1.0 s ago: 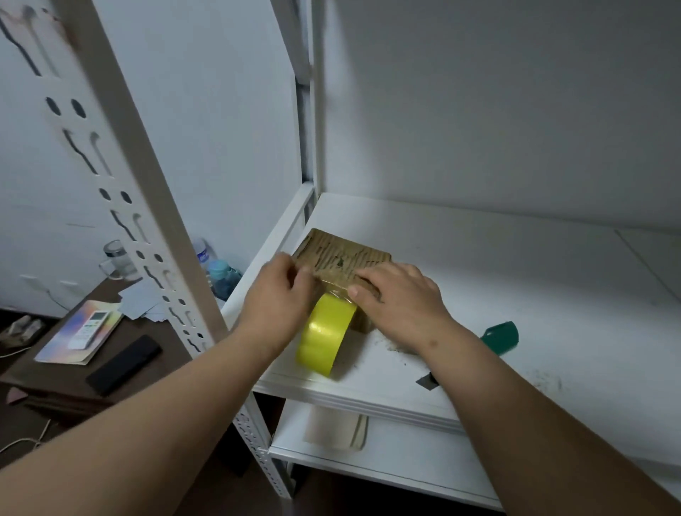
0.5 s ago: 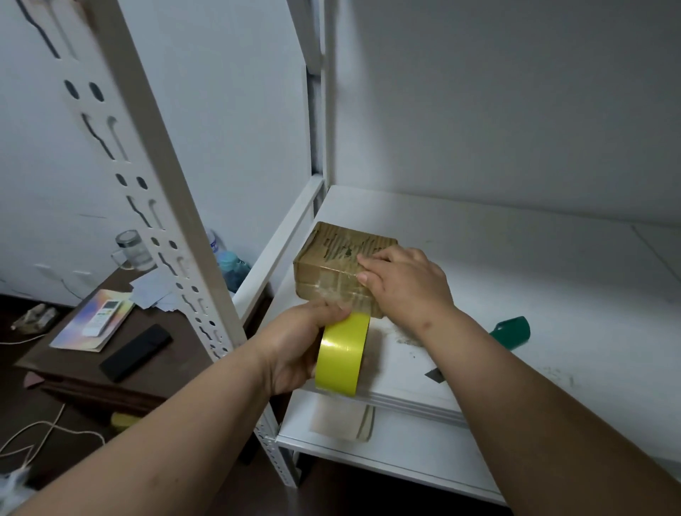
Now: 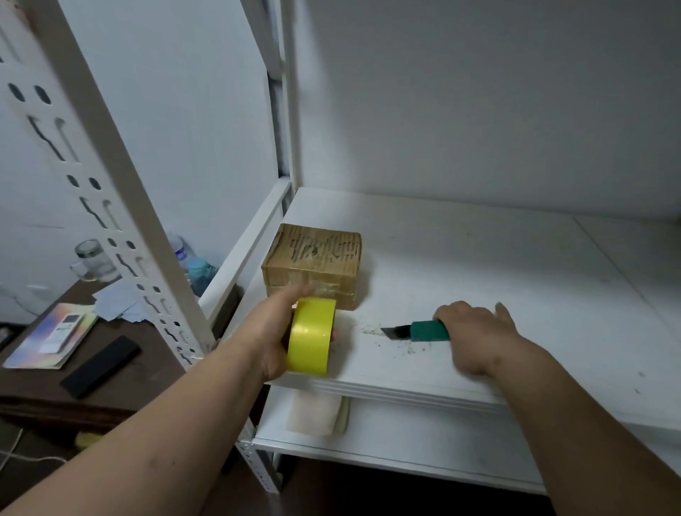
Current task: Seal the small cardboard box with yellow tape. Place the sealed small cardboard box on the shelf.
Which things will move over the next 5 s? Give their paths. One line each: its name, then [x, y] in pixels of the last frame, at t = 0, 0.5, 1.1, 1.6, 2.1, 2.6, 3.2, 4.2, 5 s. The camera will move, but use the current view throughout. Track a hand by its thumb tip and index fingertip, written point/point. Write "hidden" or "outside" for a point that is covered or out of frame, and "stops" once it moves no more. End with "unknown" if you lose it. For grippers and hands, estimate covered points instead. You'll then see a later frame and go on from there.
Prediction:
small cardboard box: [313, 264] [313, 264] [313, 264] [313, 264] [313, 264] [313, 264] [313, 264] [308, 238] [500, 177]
yellow tape roll: [312, 335] [313, 340] [320, 339] [302, 345] [297, 345] [328, 351] [366, 306] [384, 307] [384, 307]
green utility knife: [434, 331] [378, 291] [352, 297] [354, 295] [420, 314] [455, 309] stops
left hand: [320, 288]/[329, 301] [315, 301]/[325, 312] [313, 301]/[312, 305] [308, 314]/[315, 310] [310, 303]/[315, 300] [347, 316]/[351, 312] [378, 299]/[355, 272] [326, 237]/[295, 221] [453, 186]/[468, 162]
right hand: [468, 339]/[436, 325] [390, 290]/[362, 278] [376, 294]/[357, 299] [383, 286]/[365, 297] [442, 321]/[415, 302] [348, 305]/[347, 303] [385, 268]/[378, 272] [324, 256]/[346, 235] [508, 203]/[506, 208]

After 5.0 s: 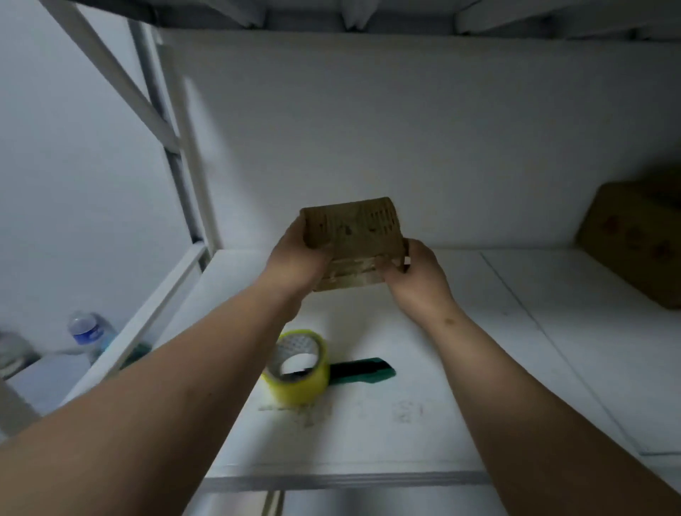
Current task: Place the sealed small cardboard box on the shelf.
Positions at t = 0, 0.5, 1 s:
small cardboard box: [352, 241] outside outside
left hand: [328, 248]/[334, 226] [655, 251]/[641, 231] outside
right hand: [384, 259]/[387, 262] outside outside

